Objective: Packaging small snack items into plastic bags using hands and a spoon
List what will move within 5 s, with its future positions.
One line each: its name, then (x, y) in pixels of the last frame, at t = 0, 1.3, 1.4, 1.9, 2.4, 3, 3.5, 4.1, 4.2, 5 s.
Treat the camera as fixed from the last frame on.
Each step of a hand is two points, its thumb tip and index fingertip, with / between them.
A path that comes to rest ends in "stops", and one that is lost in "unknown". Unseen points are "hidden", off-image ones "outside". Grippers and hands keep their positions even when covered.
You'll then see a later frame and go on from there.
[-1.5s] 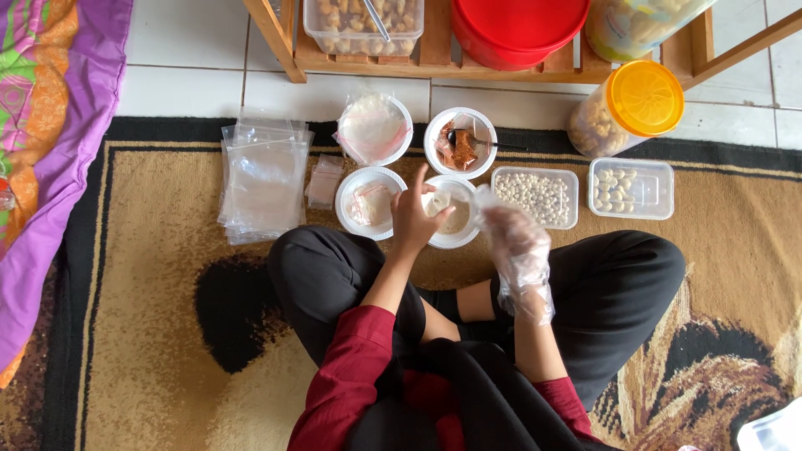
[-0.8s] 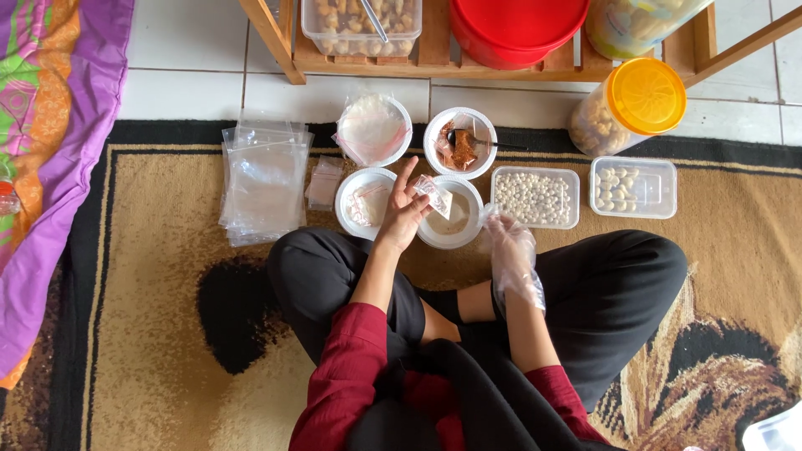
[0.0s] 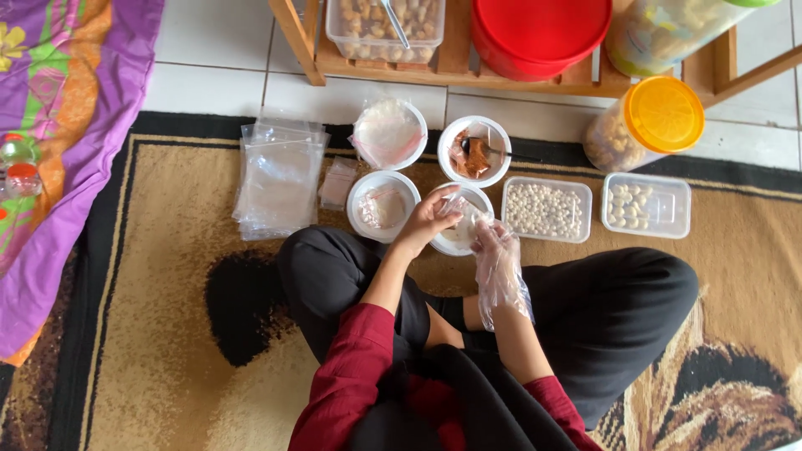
left hand: (461, 217)/(457, 184) (460, 214)/(455, 196) stops
right hand: (475, 218)/(477, 220) (465, 239)/(484, 207) (464, 241)/(485, 206) (472, 229)/(480, 211) (481, 224)/(479, 224) (481, 210)/(476, 223) (485, 215)/(480, 223) (455, 231)/(470, 217) (460, 229)/(472, 224) (457, 228)/(473, 207)

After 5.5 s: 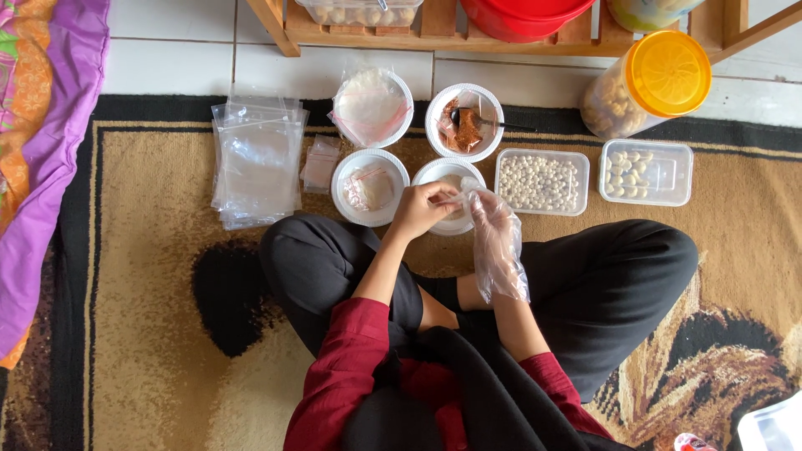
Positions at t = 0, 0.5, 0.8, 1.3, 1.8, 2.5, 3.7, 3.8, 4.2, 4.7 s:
small clear bag of white powder: (459, 200) (462, 206) stops
right hand: (462, 193)/(461, 185) (475, 199)/(471, 197) (475, 200)/(473, 202) (471, 206)/(475, 212) (477, 204)/(485, 208) (472, 203)/(476, 206) (474, 207)/(477, 206) stops

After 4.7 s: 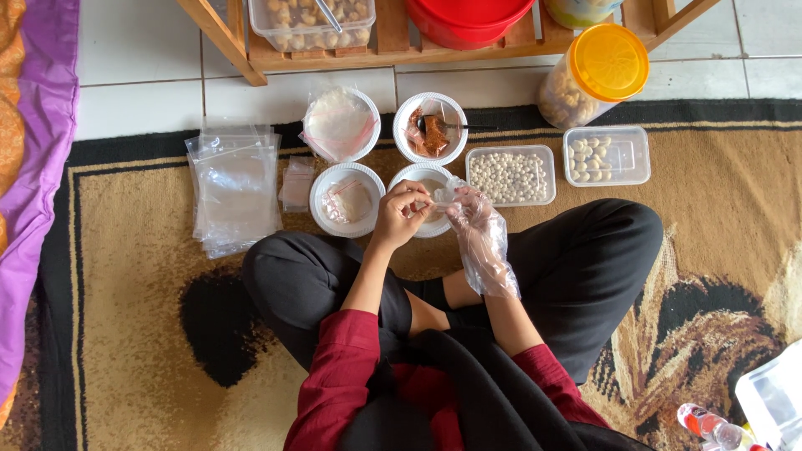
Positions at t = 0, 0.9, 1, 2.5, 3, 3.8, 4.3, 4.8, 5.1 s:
small clear bag of white powder: (440, 209) (438, 212) (437, 212) (412, 211) (410, 218) (415, 213) (423, 204) (423, 203) (374, 191)
left hand: (433, 205)/(432, 205) (432, 203)/(429, 206) (432, 204)/(428, 206) (409, 200)/(408, 195) (410, 200)/(407, 198) (414, 200)/(408, 196) (420, 198)/(418, 195) (422, 196)/(419, 195) (385, 184)/(383, 182)
right hand: (444, 207)/(452, 207) (440, 206)/(452, 211) (440, 204)/(452, 210) (407, 209)/(419, 205) (406, 216)/(412, 216) (416, 220)/(419, 225) (429, 205)/(433, 204) (431, 201)/(434, 203) (437, 199)/(439, 198)

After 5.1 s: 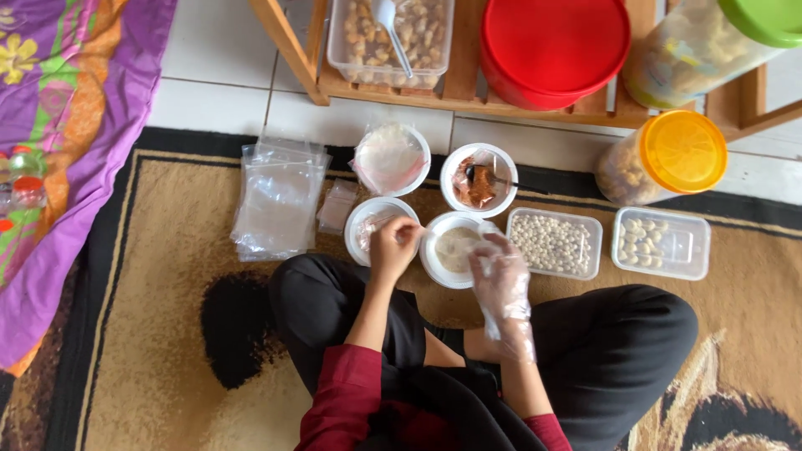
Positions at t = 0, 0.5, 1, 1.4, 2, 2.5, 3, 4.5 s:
small clear bag of white powder: (409, 233) (382, 225) (381, 234) stops
small clear bag of red spice powder: (481, 183) (481, 183) (481, 183) (475, 183) (478, 186) (470, 269) (459, 268) (455, 282)
left hand: (421, 229)/(419, 226) (373, 221)/(366, 223) (423, 203)/(415, 191) (489, 195)/(493, 163) (472, 183)/(466, 177) (461, 263)/(453, 254) (446, 265)/(443, 263) (449, 271)/(451, 269)
right hand: (469, 255)/(472, 255) (507, 242)/(511, 243) (522, 239)/(521, 240) (544, 233)/(540, 233) (543, 239)/(553, 224) (484, 274)/(503, 246) (491, 273)/(513, 247) (460, 277)/(460, 277)

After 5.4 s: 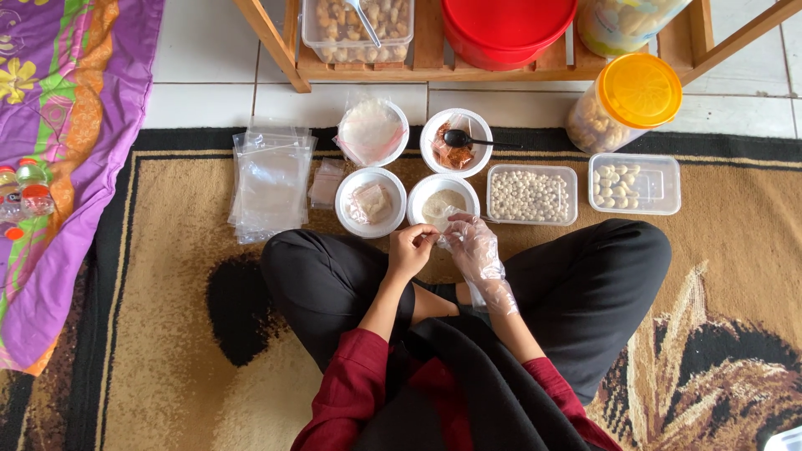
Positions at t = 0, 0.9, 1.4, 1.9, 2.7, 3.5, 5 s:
left hand: (438, 233)/(438, 233) (441, 232)/(439, 231) (440, 230)/(438, 229) (440, 229)/(436, 229) (444, 234)/(444, 226) (437, 225)/(432, 218) (435, 229)/(435, 229)
right hand: (449, 233)/(447, 233) (458, 230)/(463, 230) (453, 226)/(454, 223) (450, 226)/(454, 228) (449, 231)/(451, 244) (447, 233)/(448, 227) (452, 238)/(452, 231)

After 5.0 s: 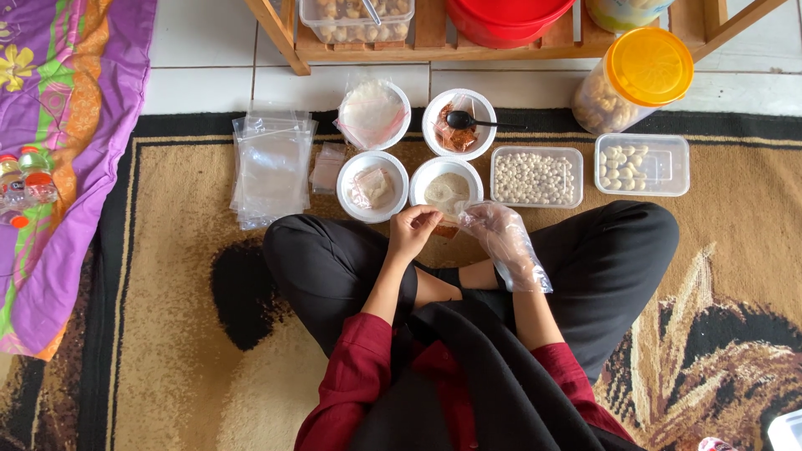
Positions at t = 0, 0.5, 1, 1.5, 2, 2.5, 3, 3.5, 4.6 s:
small clear bag of red spice powder: (446, 227) (448, 223) (443, 216) (451, 219) (452, 222) (447, 213) (380, 183) (380, 181) (386, 186)
left hand: (439, 214)/(439, 214) (447, 217)/(449, 215) (432, 208)/(433, 208) (441, 213)/(442, 208) (445, 216)/(445, 214) (437, 210)/(436, 207) (368, 180)/(365, 177) (369, 182)/(360, 176) (375, 178)/(366, 172)
right hand: (457, 222)/(457, 215) (449, 225)/(448, 219) (470, 217)/(470, 213) (460, 213)/(458, 217) (446, 217)/(458, 199) (474, 202)/(476, 205) (488, 195)/(487, 197) (492, 198)/(489, 199) (494, 198)/(490, 198)

